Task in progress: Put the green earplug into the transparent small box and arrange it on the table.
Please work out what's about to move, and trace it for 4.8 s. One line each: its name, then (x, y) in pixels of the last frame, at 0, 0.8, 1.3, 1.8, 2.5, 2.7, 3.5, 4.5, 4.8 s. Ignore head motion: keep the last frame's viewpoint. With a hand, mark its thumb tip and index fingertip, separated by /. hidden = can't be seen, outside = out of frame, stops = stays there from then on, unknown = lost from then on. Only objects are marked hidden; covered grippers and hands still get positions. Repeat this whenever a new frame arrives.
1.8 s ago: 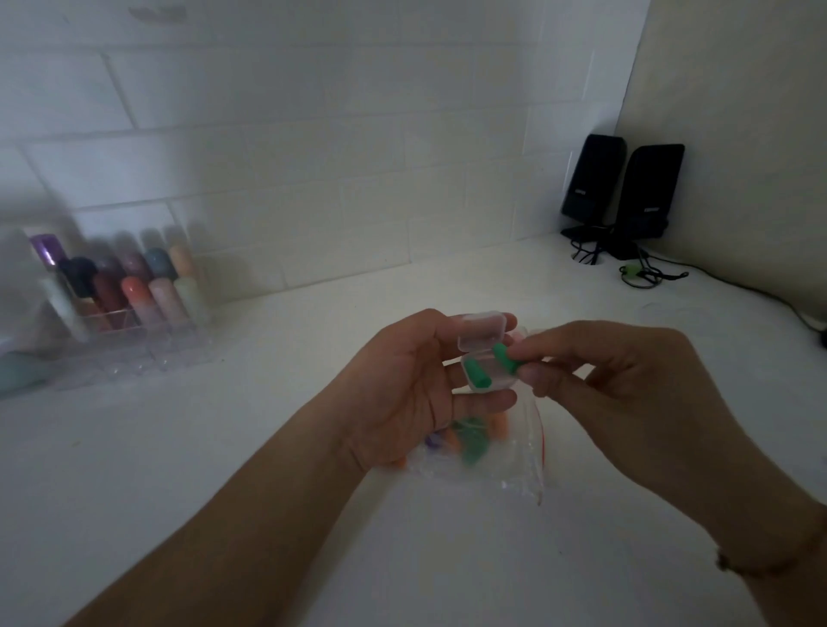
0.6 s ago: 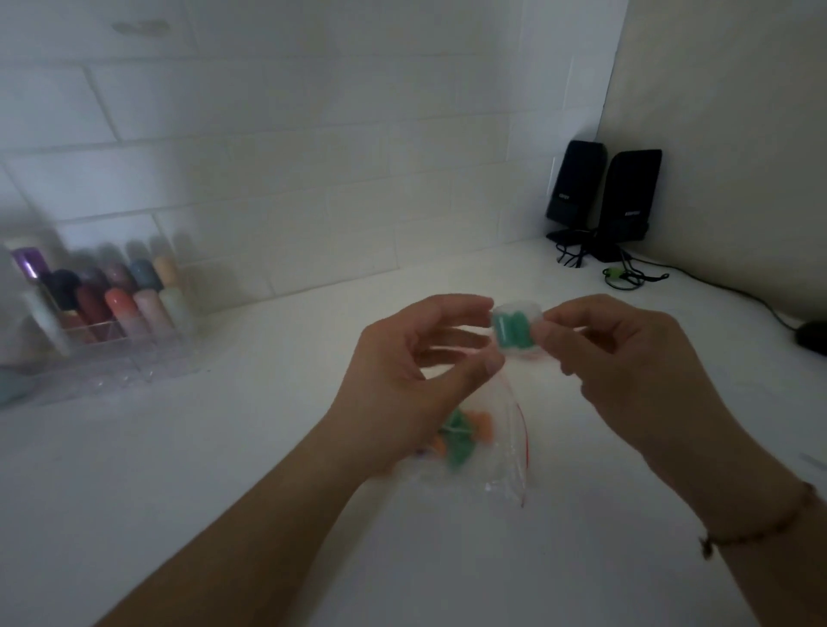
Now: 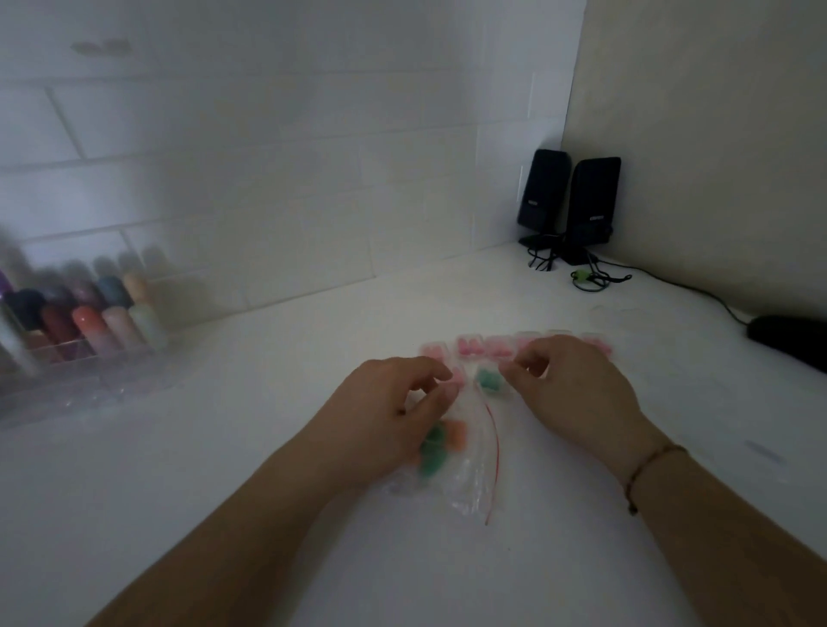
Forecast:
small clear hinged box: hidden hidden (755, 459) (618, 365) (462, 326) (466, 326) (365, 304) (369, 311) (438, 342)
green foam earplug: hidden hidden hidden hidden hidden hidden hidden (456, 438) (508, 350)
clear zip bag of colorful earplugs: (437, 455) (437, 455) (437, 455) (437, 455) (437, 455) (437, 455) (437, 455) (400, 441) (423, 468)
left hand: (456, 379)/(458, 372) (543, 455)/(546, 438) (755, 528)/(720, 438) (624, 373)/(623, 354) (441, 309)/(487, 319) (446, 311)/(490, 321) (363, 296)/(397, 285) (344, 275)/(395, 299) (416, 298)/(474, 333)
right hand: (498, 360)/(513, 377) (663, 380)/(661, 358) (778, 474)/(771, 443) (615, 391)/(608, 353) (493, 330)/(493, 335) (491, 329)/(496, 342) (501, 371)/(505, 388) (458, 448)/(467, 441) (502, 353)/(513, 355)

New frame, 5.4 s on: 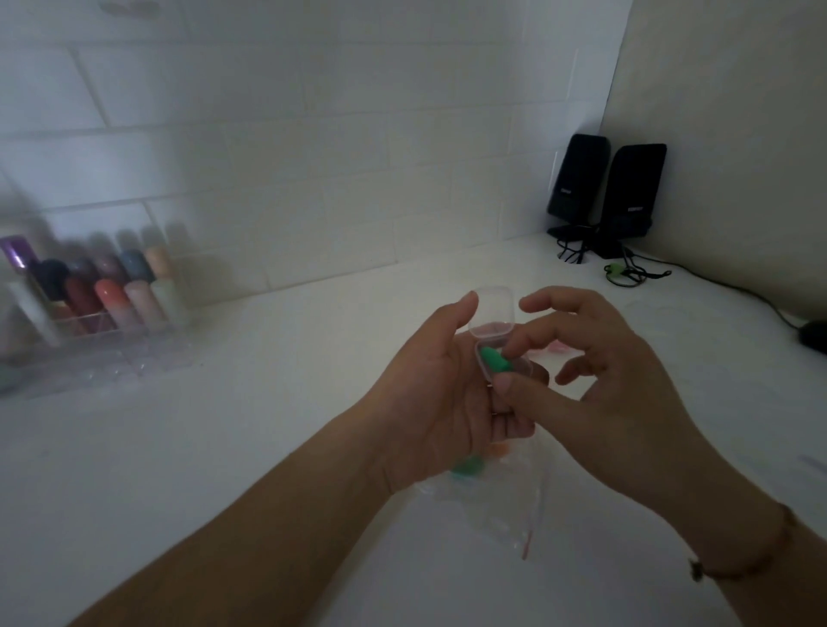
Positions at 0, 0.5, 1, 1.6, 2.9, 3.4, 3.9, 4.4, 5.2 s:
small clear hinged box: (498, 344) (440, 308) (433, 306) (464, 324) (503, 362) (541, 325) (563, 329) (550, 372) (550, 372)
green foam earplug: (495, 359) (446, 311) (427, 316) (454, 332) (493, 368) (532, 329) (558, 330) (568, 375) (568, 375)
green foam earplug: hidden hidden hidden (593, 358) (512, 370) (548, 331) (570, 332) (577, 377) (577, 377)
clear zip bag of colorful earplugs: (476, 476) (476, 476) (451, 459) (488, 469) stops
left hand: (486, 299)/(549, 340) (415, 268)/(478, 295) (407, 271)/(471, 295) (444, 281)/(510, 313) (510, 343)/(555, 340) (543, 353)/(534, 305) (504, 334)/(501, 303) (524, 390)/(528, 366) (516, 374)/(556, 364)
right hand: (500, 383)/(501, 358) (547, 386)/(564, 407) (468, 461)/(463, 451) (604, 386)/(597, 354) (541, 325)/(515, 282) (576, 326)/(538, 317) (571, 319)/(575, 311) (566, 349)/(576, 354) (796, 346)/(785, 339)

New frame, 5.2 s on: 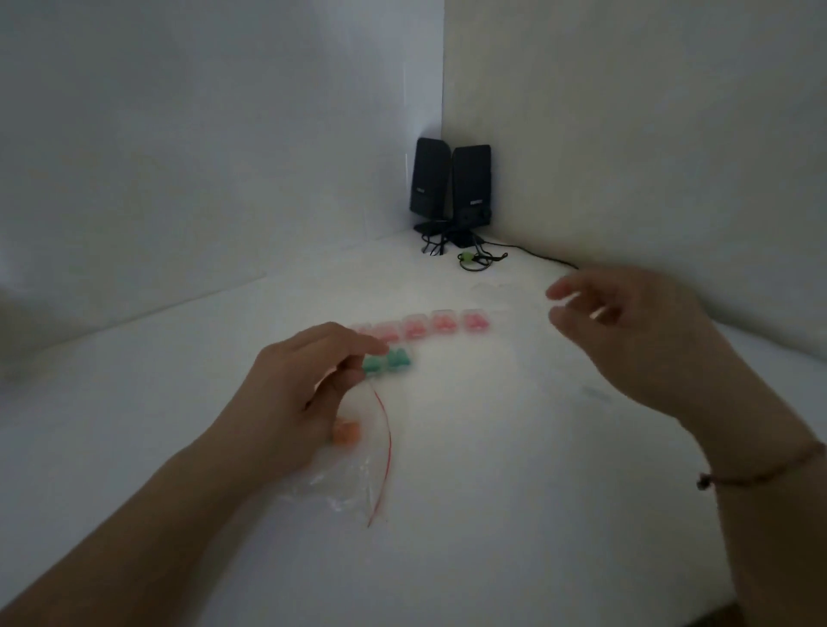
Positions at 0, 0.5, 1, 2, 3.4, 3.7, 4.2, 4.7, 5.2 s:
small clear hinged box: hidden (600, 406) (340, 328) (255, 325) (333, 339) (334, 339) (345, 334) (304, 324) (304, 331)
green foam earplug: hidden hidden hidden hidden (374, 336) (358, 311) (323, 341) (310, 326) (307, 334)
clear zip bag of colorful earplugs: (329, 459) (329, 459) (329, 459) (287, 437) (319, 473) (319, 473) (319, 473) (319, 473) (297, 468)
left hand: (350, 367)/(382, 351) (415, 397)/(430, 372) (312, 301)/(374, 321) (243, 320)/(284, 316) (313, 331)/(353, 340) (312, 331)/(350, 336) (322, 340)/(365, 341) (286, 322)/(322, 316) (288, 334)/(322, 329)
right hand: (550, 305)/(544, 301) (576, 414)/(583, 368) (322, 347)/(333, 310) (309, 434)/(300, 401) (371, 318)/(362, 322) (371, 315)/(361, 297) (320, 350)/(334, 348) (377, 381)/(378, 398) (296, 438)/(289, 408)

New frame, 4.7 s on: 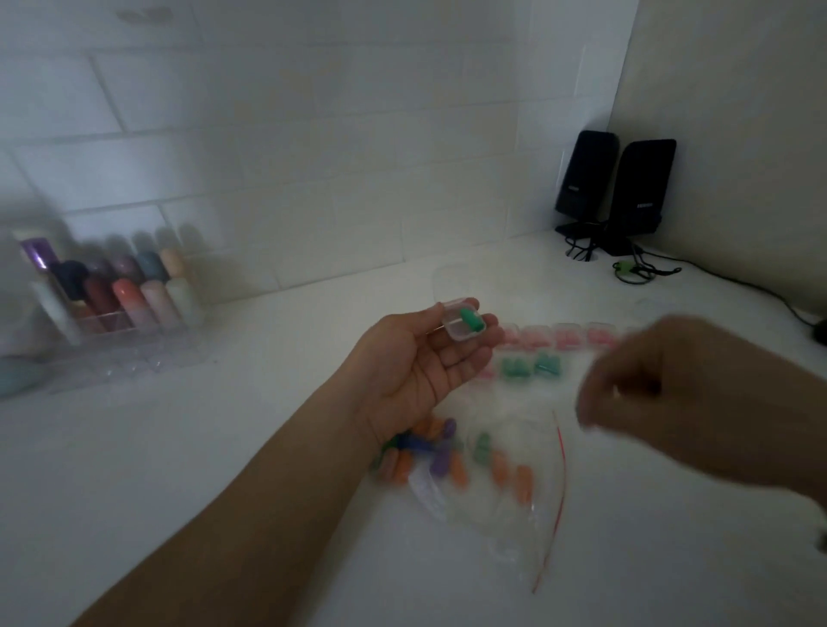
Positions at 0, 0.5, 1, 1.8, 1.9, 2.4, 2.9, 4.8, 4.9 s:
small clear hinged box: (461, 317) (459, 323) (461, 322) (504, 346) (505, 349) (503, 351) (533, 329) (588, 369) (588, 369)
green foam earplug: (472, 319) (465, 327) (471, 326) (496, 356) (498, 360) (496, 348) (523, 331) hidden hidden
green foam earplug: (482, 449) (477, 450) (519, 410) (512, 350) (513, 356) (510, 352) (537, 329) hidden hidden
clear zip bag of colorful earplugs: (476, 474) (457, 466) (484, 465) stops
left hand: (451, 312)/(483, 311) (447, 324)/(480, 325) (454, 326)/(484, 323) (489, 344)/(534, 348) (494, 345)/(538, 353) (510, 356)/(527, 337) (524, 353)/(527, 300) (746, 400)/(735, 368) (752, 375)/(744, 346)
right hand: (568, 394)/(566, 413) (462, 434)/(447, 400) (514, 405)/(509, 388) (524, 358)/(514, 348) (525, 367)/(514, 358) (551, 323)/(537, 314) (541, 321)/(533, 326) outside outside

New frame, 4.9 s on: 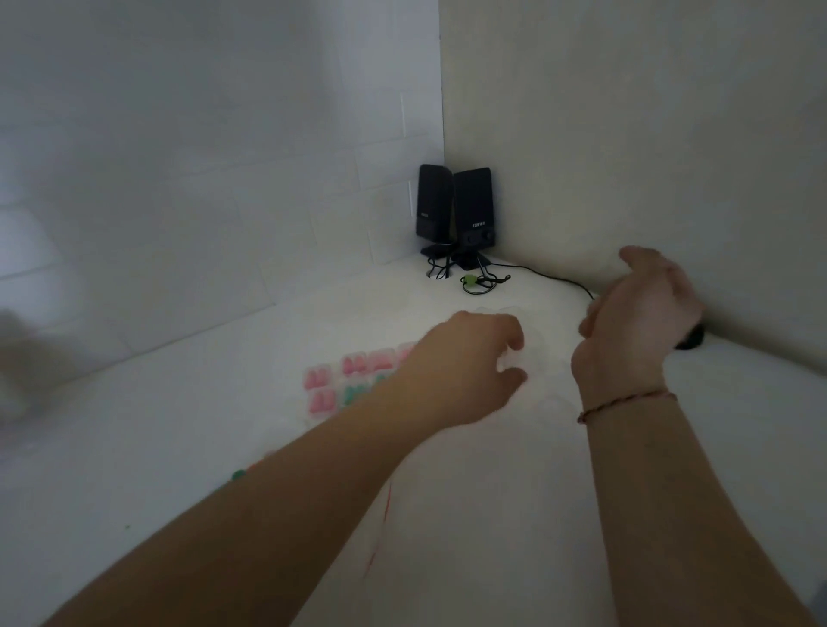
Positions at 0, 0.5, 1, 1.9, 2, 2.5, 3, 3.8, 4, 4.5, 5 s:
small clear hinged box: hidden (318, 380) (294, 375) (292, 374) (292, 376) (230, 360) (251, 400) (259, 401) (261, 399) (290, 399) (298, 398)
green foam earplug: hidden hidden hidden hidden hidden hidden hidden (340, 453) (393, 396) (334, 374) (270, 414)
clear zip bag of colorful earplugs: (269, 503) (269, 503) (269, 503) (269, 503) (269, 503) (269, 503) (292, 486) (250, 493) (246, 510) stops
left hand: (523, 366)/(520, 341) (297, 386)/(319, 349) (278, 382)/(318, 359) (265, 375)/(293, 355) (276, 384)/(297, 355) (231, 357)/(239, 349) (256, 373)/(262, 373) (257, 369)/(274, 364) (257, 367)/(277, 360) (270, 367)/(309, 370) (273, 363)/(322, 381)
right hand: (624, 257)/(617, 252) (324, 394)/(326, 364) (300, 375)/(314, 357) (305, 374)/(314, 380) (305, 363)/(313, 374) (371, 483)/(352, 464) (332, 455)/(312, 378) (345, 453)/(354, 450) (399, 391)/(400, 403) (336, 356)/(323, 373) (255, 434)/(271, 412)

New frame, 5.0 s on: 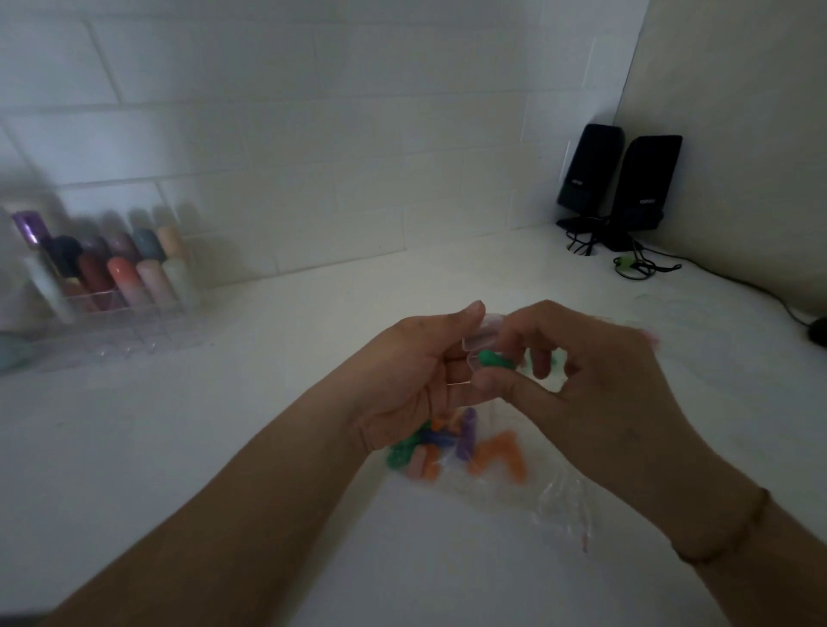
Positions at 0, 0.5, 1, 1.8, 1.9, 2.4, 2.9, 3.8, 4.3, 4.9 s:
small clear hinged box: (488, 349) (487, 353) (440, 325) (437, 333) (435, 333) (438, 330) (435, 330) (443, 336) (460, 327) (484, 350)
green foam earplug: (495, 359) (483, 368) (438, 336) (437, 345) (438, 346) (440, 343) (435, 345) (444, 349) (454, 339) (479, 363)
green foam earplug: hidden hidden hidden hidden hidden hidden hidden (439, 423) (567, 329) (494, 356)
clear zip bag of colorful earplugs: (486, 459) (486, 459) (486, 459) (466, 443) (466, 447) (451, 443) (448, 444) (459, 446) (492, 469) (492, 469)
left hand: (477, 306)/(510, 336) (477, 306)/(514, 339) (422, 285)/(453, 306) (423, 298)/(445, 316) (423, 298)/(446, 316) (431, 300)/(455, 319) (428, 301)/(453, 316) (430, 302)/(457, 322) (443, 284)/(469, 301) (474, 297)/(506, 322)
right hand: (475, 377)/(495, 358) (464, 389)/(498, 381) (582, 458)/(564, 443) (486, 443)/(469, 453) (480, 449)/(465, 450) (444, 427)/(425, 412) (438, 421)/(430, 416) (454, 421)/(441, 424) (589, 361)/(568, 326) (506, 368)/(497, 364)

